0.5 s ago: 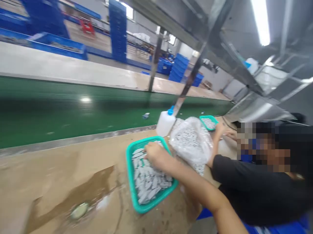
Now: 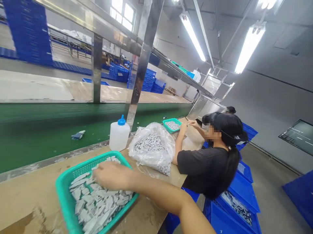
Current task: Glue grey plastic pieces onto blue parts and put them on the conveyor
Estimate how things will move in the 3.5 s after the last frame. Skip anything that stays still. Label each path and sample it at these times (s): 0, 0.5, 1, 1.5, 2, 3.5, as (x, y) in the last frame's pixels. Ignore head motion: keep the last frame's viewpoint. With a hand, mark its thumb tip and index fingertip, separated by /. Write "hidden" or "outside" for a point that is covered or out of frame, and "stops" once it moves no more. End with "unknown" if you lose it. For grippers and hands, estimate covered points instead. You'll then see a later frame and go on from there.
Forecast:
small grey plastic piece: hidden (51, 217) outside outside outside hidden
right hand: (101, 179)/(100, 181) (46, 217)/(51, 196) outside outside outside unknown

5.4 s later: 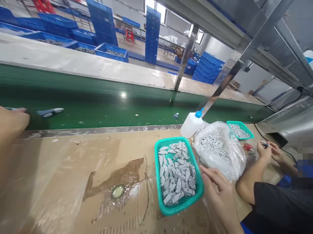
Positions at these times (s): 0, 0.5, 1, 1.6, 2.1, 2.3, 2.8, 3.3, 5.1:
blue part with grey tips: (49, 112) hidden hidden outside outside outside outside outside hidden
small grey plastic piece: hidden hidden (172, 157) (113, 198) (110, 199) (108, 200) (109, 198) (90, 222) hidden
right hand: (204, 176)/(198, 167) (181, 155)/(175, 155) (175, 160)/(170, 157) (119, 203)/(116, 193) (119, 205)/(112, 198) (117, 206)/(110, 200) (120, 202)/(110, 195) (105, 224)/(83, 223) (160, 175)/(162, 174)

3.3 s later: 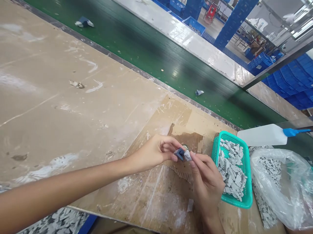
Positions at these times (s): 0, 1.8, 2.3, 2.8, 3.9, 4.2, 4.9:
blue part with grey tips: hidden hidden hidden (180, 100) (173, 143) (174, 140) (173, 137)
small grey plastic piece: hidden hidden (233, 154) (245, 162) (194, 151) (192, 148) (184, 147)
right hand: (192, 164)/(189, 153) (213, 156)/(212, 157) (236, 157)/(231, 150) (253, 165)/(242, 157) (193, 156)/(190, 148) (195, 153)/(192, 146) (188, 155)/(185, 146)

